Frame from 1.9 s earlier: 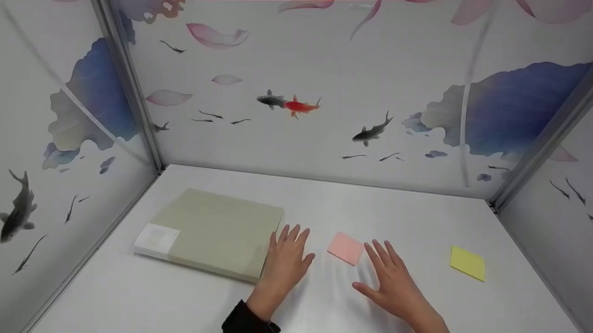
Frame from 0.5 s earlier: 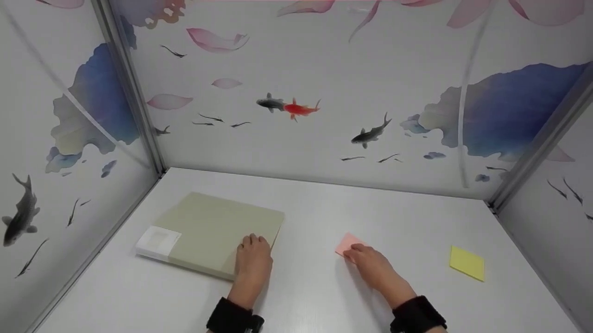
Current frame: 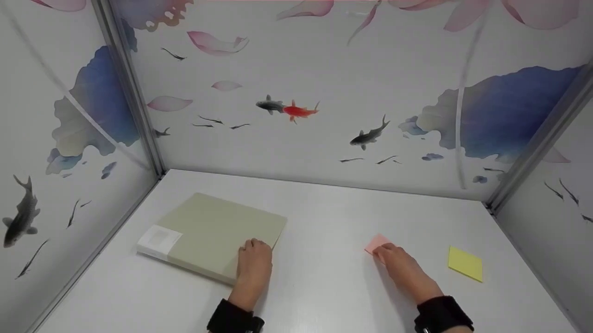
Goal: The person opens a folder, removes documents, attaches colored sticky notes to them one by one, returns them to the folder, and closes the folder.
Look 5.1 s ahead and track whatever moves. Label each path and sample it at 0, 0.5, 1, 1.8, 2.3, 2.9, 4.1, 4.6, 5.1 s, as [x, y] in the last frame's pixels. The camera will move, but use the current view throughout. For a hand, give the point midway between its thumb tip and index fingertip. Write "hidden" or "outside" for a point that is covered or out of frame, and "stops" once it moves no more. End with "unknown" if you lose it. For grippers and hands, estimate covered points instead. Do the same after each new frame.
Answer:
pale green folder: [215, 236] [220, 238] [244, 238] [288, 241] [311, 248] [328, 254] [337, 251] [335, 241] [317, 231]
pink sticky note pad: [378, 246] [413, 248] [418, 250] [426, 253] stops
left hand: [268, 253] [273, 259] [290, 267] [315, 283] [324, 303] [326, 304] [349, 292] [351, 264] [334, 242]
right hand: [383, 258] [413, 258] unknown

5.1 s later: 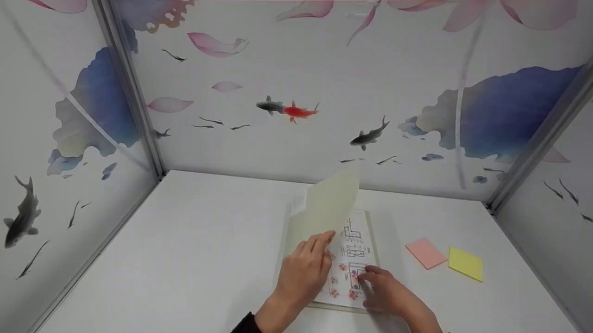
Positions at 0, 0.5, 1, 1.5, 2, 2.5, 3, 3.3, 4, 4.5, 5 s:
pale green folder: [317, 231] [299, 231] [286, 236] [281, 238] [279, 240] stops
left hand: [335, 242] [305, 223] [268, 211] [241, 212] [247, 225] [246, 238] [242, 242] [241, 244] [242, 251] [243, 252] [241, 235]

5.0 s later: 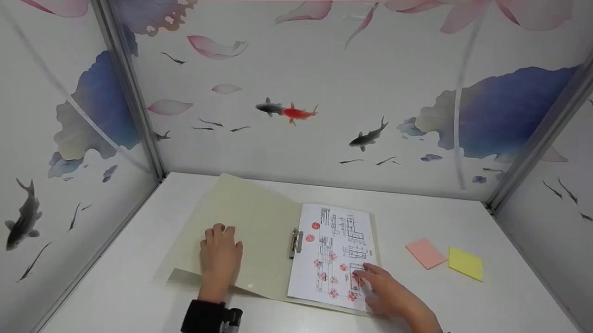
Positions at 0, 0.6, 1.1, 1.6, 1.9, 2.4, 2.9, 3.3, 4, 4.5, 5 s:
left hand: [243, 236] [275, 236] [299, 259] [298, 263] [298, 264] [298, 265] [296, 268] [296, 269] [296, 269] [295, 267] [295, 253]

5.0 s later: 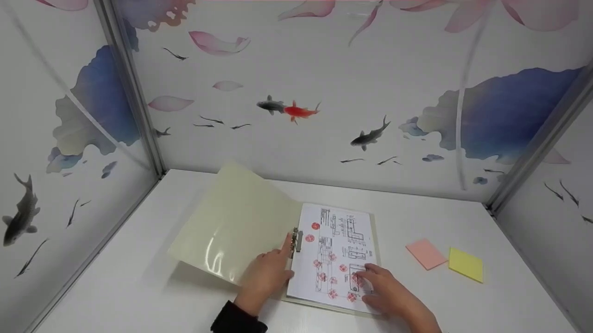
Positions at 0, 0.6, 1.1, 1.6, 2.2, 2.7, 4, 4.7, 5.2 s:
pale green folder: [275, 238] [265, 237] [263, 238] [262, 239] [265, 237] [265, 238] [266, 242] stops
printed documents with red stamps: [332, 255] [323, 262] [322, 262] [322, 262] [322, 262] [321, 263] [324, 263] [337, 266] [346, 269]
left hand: [295, 252] [290, 245] [289, 243] [288, 247] [287, 248] [291, 251] [288, 261] [301, 275] [311, 279]
right hand: [362, 286] [352, 292] [352, 292] [351, 292] [351, 292] [350, 291] [354, 276] [365, 279] [374, 286]

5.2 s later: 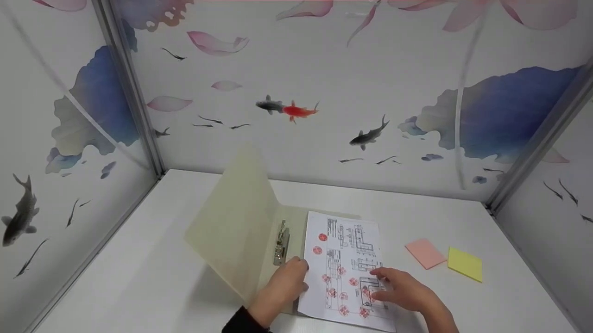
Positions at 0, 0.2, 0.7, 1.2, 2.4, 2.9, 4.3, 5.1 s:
pink sticky note pad: [425, 253] [425, 253] [425, 253] [425, 253] [417, 249] [411, 254] [371, 264] [356, 272]
left hand: [310, 279] [311, 280] [313, 283] [323, 287] [327, 291] [326, 291] [348, 280] [361, 284]
right hand: [373, 286] [374, 286] [376, 281] [387, 266] [422, 252] [419, 248] [383, 250] [361, 257]

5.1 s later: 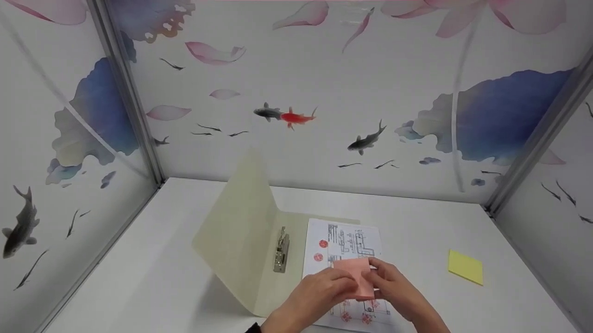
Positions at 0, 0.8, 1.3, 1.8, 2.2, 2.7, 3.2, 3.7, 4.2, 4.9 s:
pink sticky note pad: [356, 277] [353, 280] [353, 285] [355, 284] [352, 287] [354, 287] [360, 280] [402, 268] [419, 279] [423, 286]
single pink sticky note: hidden hidden [351, 272] [347, 274] [337, 275] [331, 270] [325, 259] [317, 256] [318, 259] [320, 262]
left hand: [362, 290] [360, 279] [357, 274] [349, 275] [338, 268] [331, 264] [322, 255] [317, 251] [319, 255] [321, 257]
right hand: [361, 263] [351, 273] [352, 270] [357, 273] [356, 277] [358, 277] [367, 271] [411, 263] [432, 272] [439, 280]

